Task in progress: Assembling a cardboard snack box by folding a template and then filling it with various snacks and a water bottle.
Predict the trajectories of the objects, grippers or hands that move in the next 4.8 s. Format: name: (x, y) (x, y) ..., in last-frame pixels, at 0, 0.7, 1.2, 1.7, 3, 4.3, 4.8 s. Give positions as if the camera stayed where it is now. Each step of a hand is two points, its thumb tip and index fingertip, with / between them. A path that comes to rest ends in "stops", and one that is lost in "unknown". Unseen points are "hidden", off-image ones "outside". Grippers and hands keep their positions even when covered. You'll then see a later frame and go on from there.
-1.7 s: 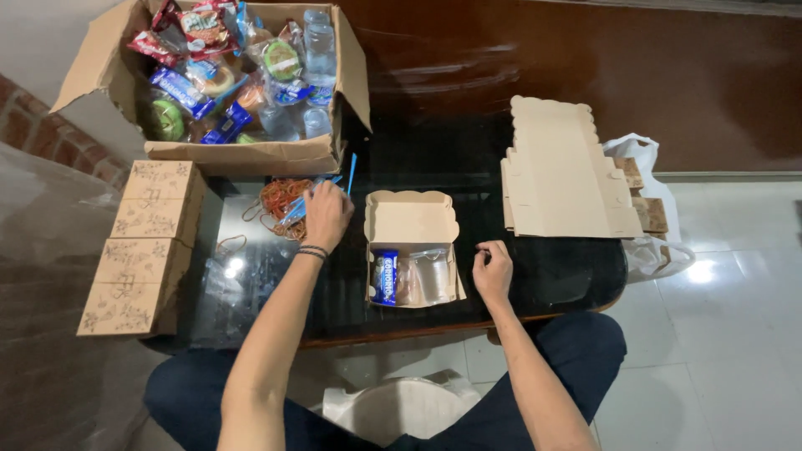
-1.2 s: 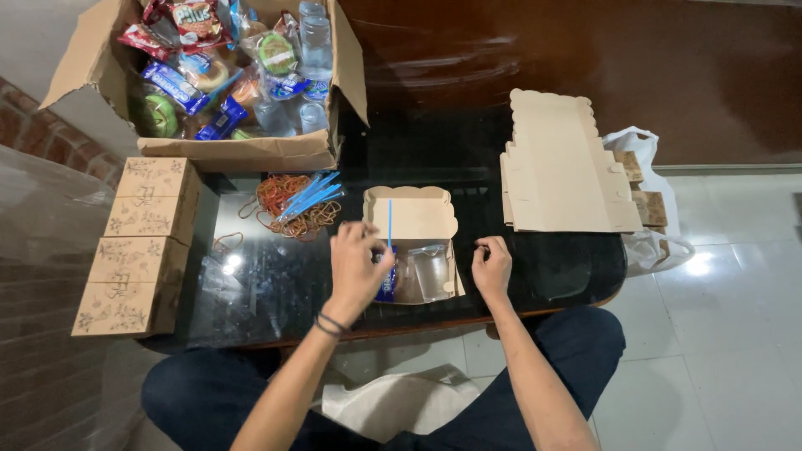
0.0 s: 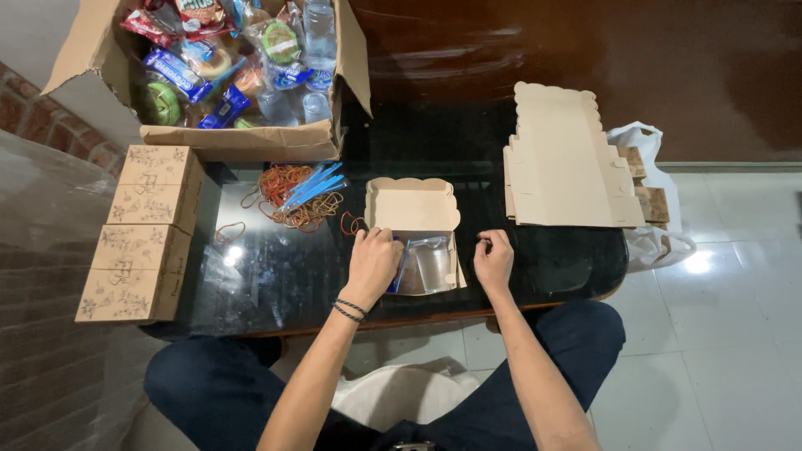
printed cardboard snack box: (415, 251) (412, 250) (414, 252) (414, 254) (414, 255) (413, 267) (416, 266)
left hand: (400, 248)/(397, 250) (380, 232)/(380, 227) (375, 232)/(377, 227) (378, 234)/(377, 229) (381, 236)/(383, 230) (347, 281)/(375, 256) (400, 302)/(392, 267)
right hand: (484, 241)/(478, 238) (456, 228)/(455, 220) (462, 235)/(451, 234) (449, 239)/(447, 230) (452, 236)/(466, 229) (477, 283)/(452, 257) (441, 301)/(455, 258)

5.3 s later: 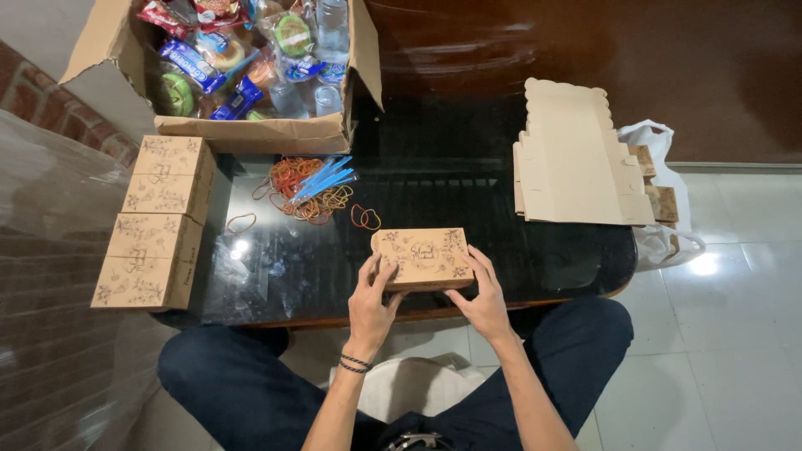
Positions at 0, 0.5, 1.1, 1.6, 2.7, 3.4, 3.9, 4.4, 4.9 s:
printed cardboard snack box: (422, 259) (423, 261) (421, 257) (421, 256) (403, 261) (391, 262) stops
red rubber band: (358, 217) (358, 217) (358, 217) (358, 217) (358, 217) (358, 217) (358, 217) (366, 194) (441, 236)
left hand: (401, 292)/(397, 265) (411, 299)/(396, 271) (414, 282)/(414, 256) (423, 274)/(407, 246) (378, 273)/(381, 250) (303, 210)/(295, 202) (345, 220)/(342, 203) (361, 201)/(359, 202) (435, 239)/(432, 230)
right hand: (446, 292)/(461, 256) (453, 289)/(460, 265) (435, 271)/(443, 244) (436, 269)/(445, 241) (437, 260)/(445, 232) (427, 261)/(435, 234) (426, 259)/(434, 232) (425, 260)/(433, 231) (440, 248)/(455, 230)

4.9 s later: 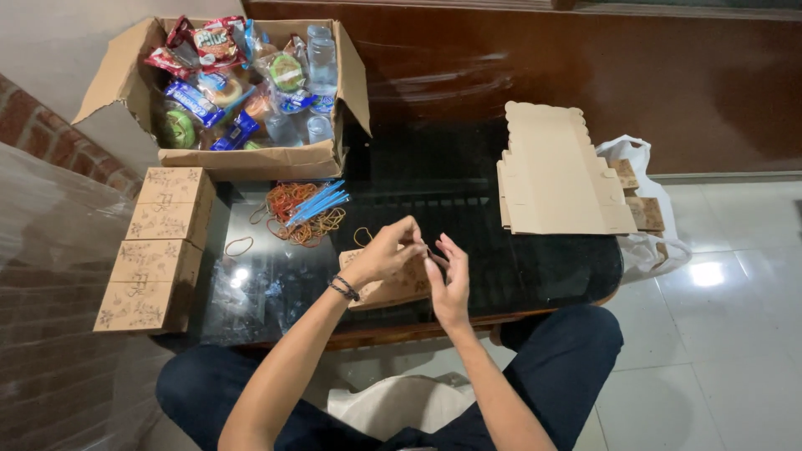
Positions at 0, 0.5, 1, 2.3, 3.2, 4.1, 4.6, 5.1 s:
printed cardboard snack box: (382, 277) (382, 277) (382, 277) (382, 271) (376, 279) (369, 281) stops
red rubber band: (425, 248) (431, 264) (436, 253) (424, 270) (399, 274) (387, 270) (390, 271) (383, 263)
left hand: (423, 252)/(419, 243) (420, 257)/(428, 263) (414, 251)/(424, 228) (407, 245)/(411, 245) (383, 257)/(410, 232) (376, 263)/(400, 222) (374, 256)/(387, 252) (362, 238)/(368, 239)
right hand: (427, 261)/(441, 242) (436, 265)/(437, 267) (447, 289)/(441, 268) (385, 310)/(414, 287) (378, 309)/(410, 283) (378, 301)/(404, 268) (387, 292)/(397, 281) (387, 273)/(396, 266)

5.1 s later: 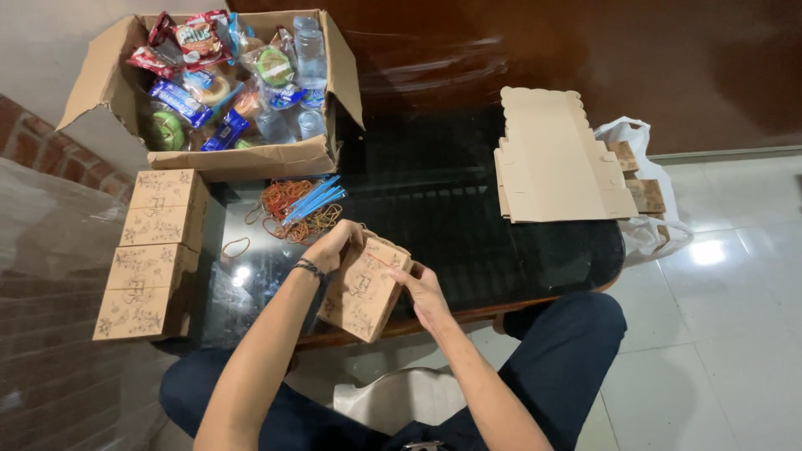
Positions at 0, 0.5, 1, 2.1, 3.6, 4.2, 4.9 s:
printed cardboard snack box: (366, 284) (389, 284) (401, 263) stops
red rubber band: (381, 261) (397, 252) (402, 233) (404, 241) (404, 246) (401, 256) (400, 256)
left hand: (359, 236)/(365, 236) (370, 228)/(373, 245) (380, 243)/(378, 229) (381, 262)/(362, 235) (369, 257)/(381, 251) (380, 275)/(371, 245) (365, 266)/(360, 248)
right hand: (385, 270)/(394, 262) (420, 259)/(412, 263) (420, 229)/(416, 231) (435, 248)/(438, 232) (438, 268)/(427, 244) (431, 280)/(426, 243) (438, 267)/(442, 244)

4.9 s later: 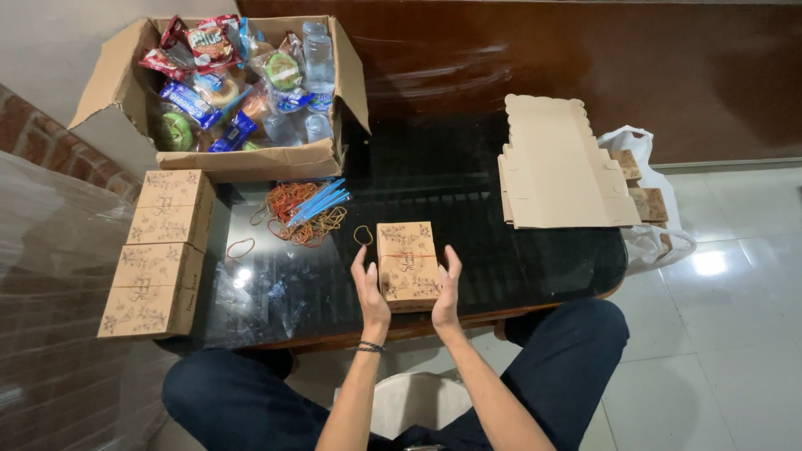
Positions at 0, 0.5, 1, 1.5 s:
left hand: (372, 264)/(367, 247) (364, 267)/(383, 272) (408, 280)/(396, 249) (402, 281)/(385, 251)
right hand: (444, 267)/(448, 245) (448, 268)/(434, 271) (413, 277)/(416, 251) (409, 280)/(416, 249)

